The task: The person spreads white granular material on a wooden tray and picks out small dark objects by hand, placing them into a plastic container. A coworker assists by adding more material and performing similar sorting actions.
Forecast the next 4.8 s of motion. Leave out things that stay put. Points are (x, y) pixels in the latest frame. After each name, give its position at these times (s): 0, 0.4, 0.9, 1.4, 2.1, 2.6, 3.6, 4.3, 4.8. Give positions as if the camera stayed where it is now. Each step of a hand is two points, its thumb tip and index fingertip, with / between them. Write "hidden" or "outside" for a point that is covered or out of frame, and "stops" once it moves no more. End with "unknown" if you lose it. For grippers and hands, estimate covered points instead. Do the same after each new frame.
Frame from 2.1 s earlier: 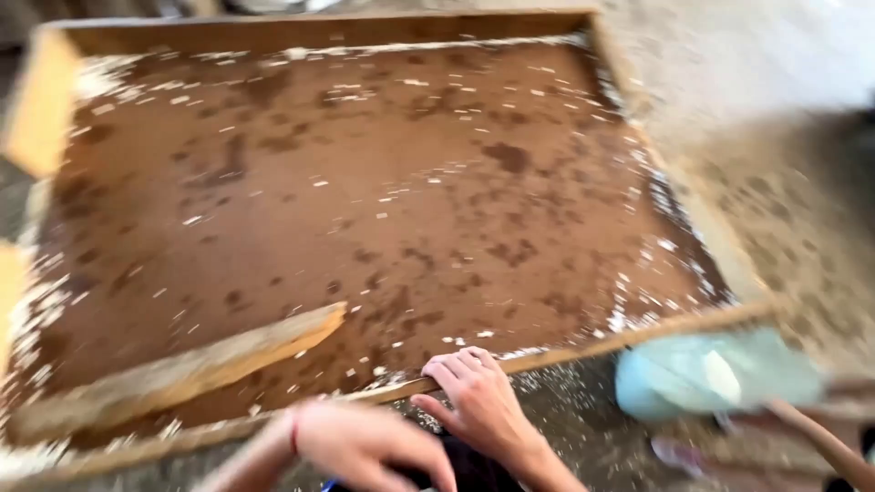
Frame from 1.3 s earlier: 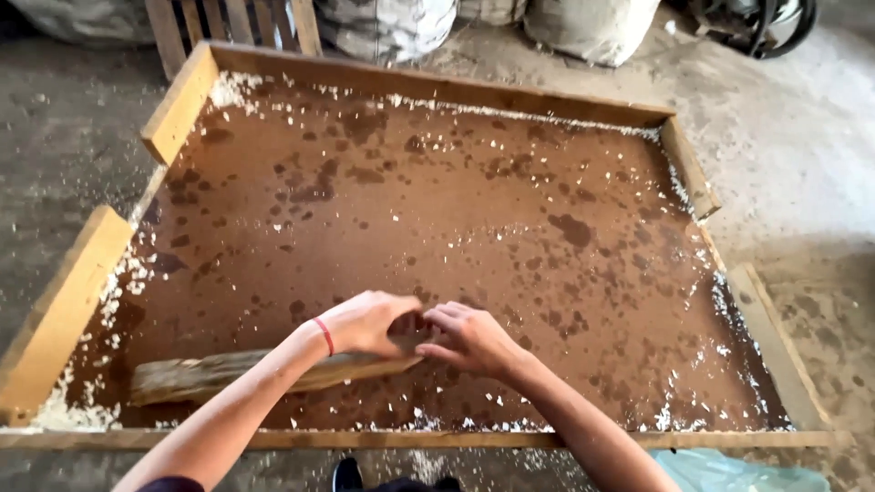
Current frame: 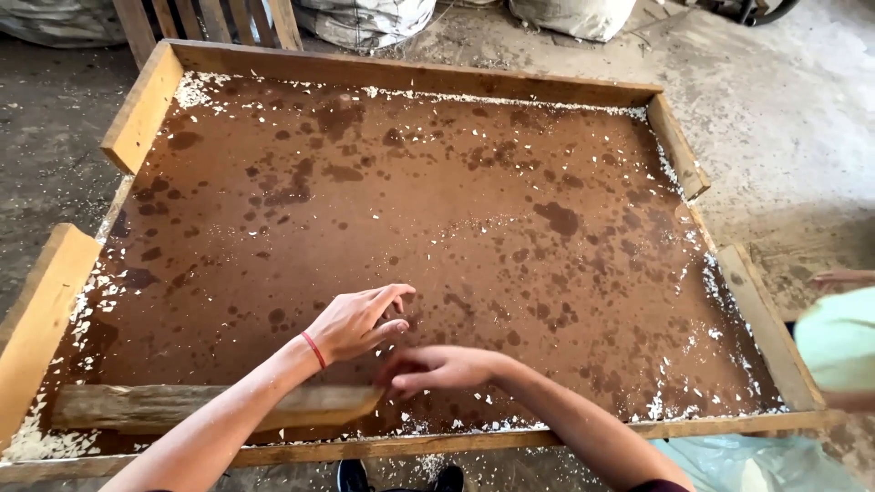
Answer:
weathered wooden plank: (221, 406) (205, 412) stops
left hand: (408, 323)/(410, 290) (386, 358)/(358, 328) (374, 356)/(375, 342) (378, 348)/(381, 347) (378, 345)/(377, 341) (378, 346)/(371, 337) stops
right hand: (393, 380)/(377, 379) (422, 310)/(420, 316) (398, 352)/(397, 351) (396, 343)/(401, 342) (406, 341)/(410, 335) (400, 344)/(412, 343) (412, 339)/(416, 328) (415, 358)/(423, 347) (411, 360)/(419, 349)

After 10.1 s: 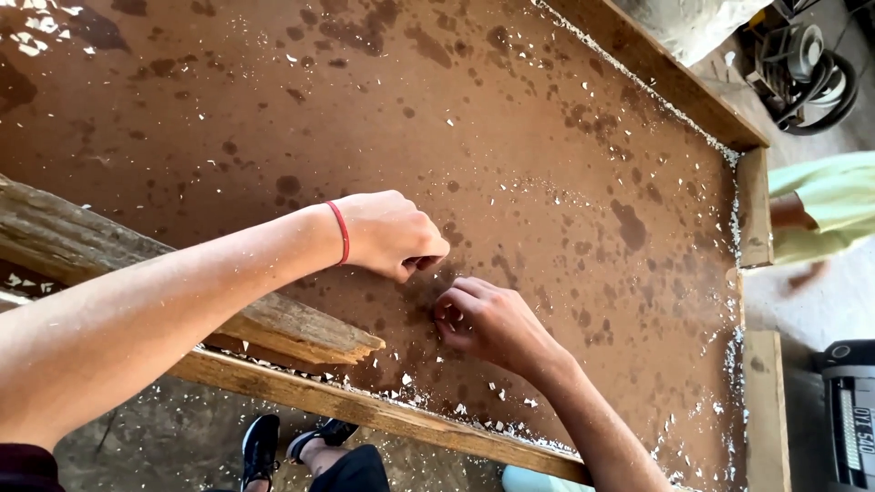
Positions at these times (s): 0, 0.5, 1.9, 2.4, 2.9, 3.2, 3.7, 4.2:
left hand: (407, 266)/(411, 265) (403, 269)/(410, 266) (405, 269)/(413, 267) (412, 270)/(417, 266) (425, 276)/(431, 273) (425, 278)/(433, 275) (432, 280)/(444, 273) (418, 280)/(437, 272)
right hand: (444, 329)/(447, 312) (443, 330)/(446, 314) (450, 338)/(458, 326) (458, 315)/(470, 304) (449, 320)/(459, 302) (449, 315)/(459, 302) (453, 318)/(466, 300) (455, 308)/(467, 293)

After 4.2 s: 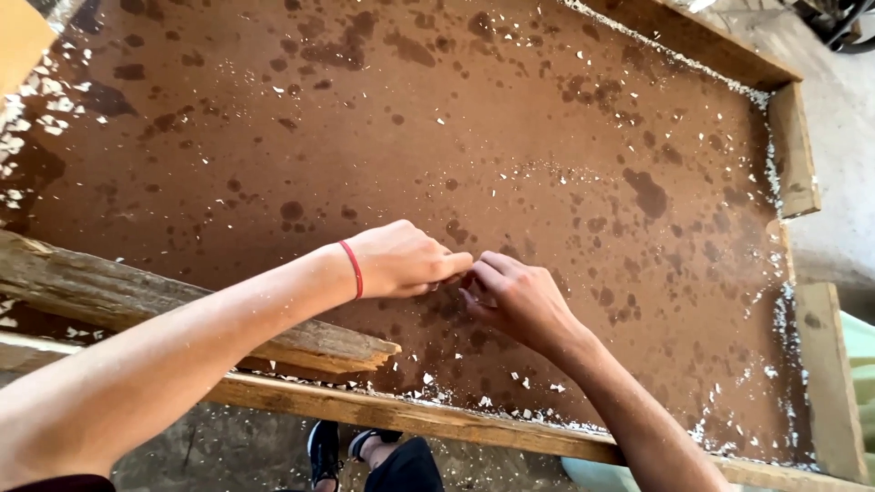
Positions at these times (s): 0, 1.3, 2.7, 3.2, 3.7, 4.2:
left hand: (427, 281)/(444, 271) (416, 288)/(430, 278) (432, 267)/(435, 263) (433, 270)/(435, 264) (449, 264)/(446, 257) (446, 295)/(461, 229)
right hand: (469, 303)/(479, 286) (432, 381)/(440, 361) (438, 365)/(423, 361) (441, 362)/(425, 363) (437, 357)/(427, 353) (438, 336)/(437, 336)

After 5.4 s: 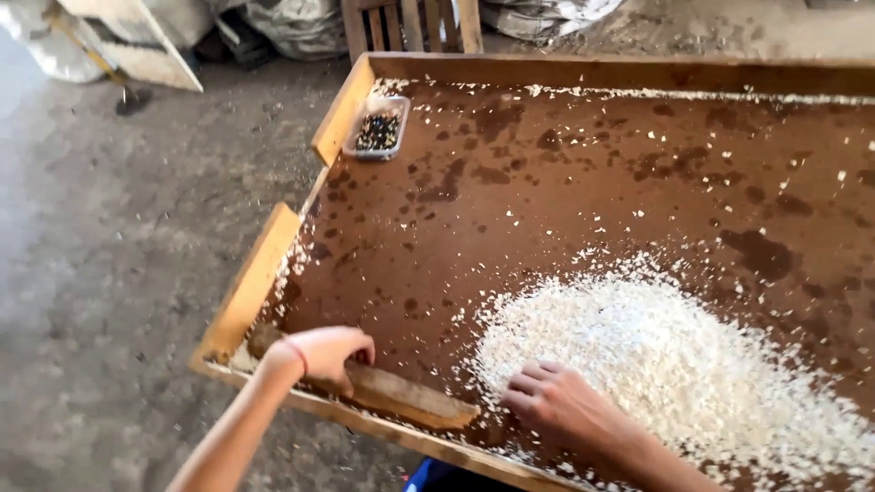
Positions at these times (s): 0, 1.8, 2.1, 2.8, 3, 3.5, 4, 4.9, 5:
weathered wooden plank: (358, 383) (311, 174) (305, 179) (317, 187) (314, 186) (315, 176) (314, 180) (321, 169) (321, 171)
left hand: (350, 398)/(369, 365) (326, 185)/(319, 172) (324, 185)/(313, 166) (321, 180)/(316, 182) (344, 199)/(315, 182) (334, 196)/(315, 171) (326, 197)/(303, 184) (325, 193)/(311, 188) (324, 193)/(310, 188)

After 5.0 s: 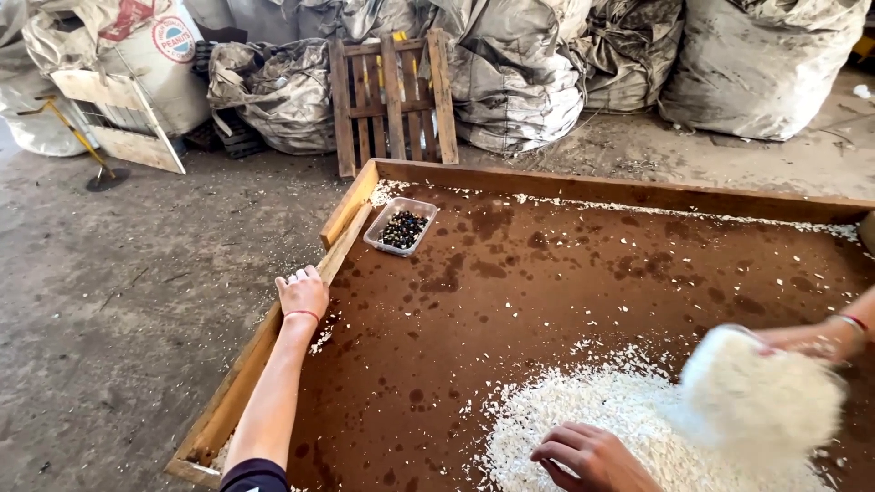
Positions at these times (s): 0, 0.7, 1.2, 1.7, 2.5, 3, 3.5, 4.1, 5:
weathered wooden plank: (332, 261) (344, 279) stops
left hand: (323, 281)/(309, 275) (341, 279)/(308, 255) (485, 466)/(492, 399) (515, 484)/(528, 411) (550, 476)/(551, 401) (564, 470)/(572, 424) (559, 468)/(564, 425) (561, 470)/(565, 428) (564, 471)/(565, 435)
right hand: (537, 464)/(534, 462) (535, 467)/(533, 467) (521, 490)/(516, 488) (605, 406)/(602, 404) (616, 453)/(611, 448) (608, 466)/(607, 459) (607, 467)/(609, 458) (614, 453)/(610, 445) (617, 434)/(610, 429)

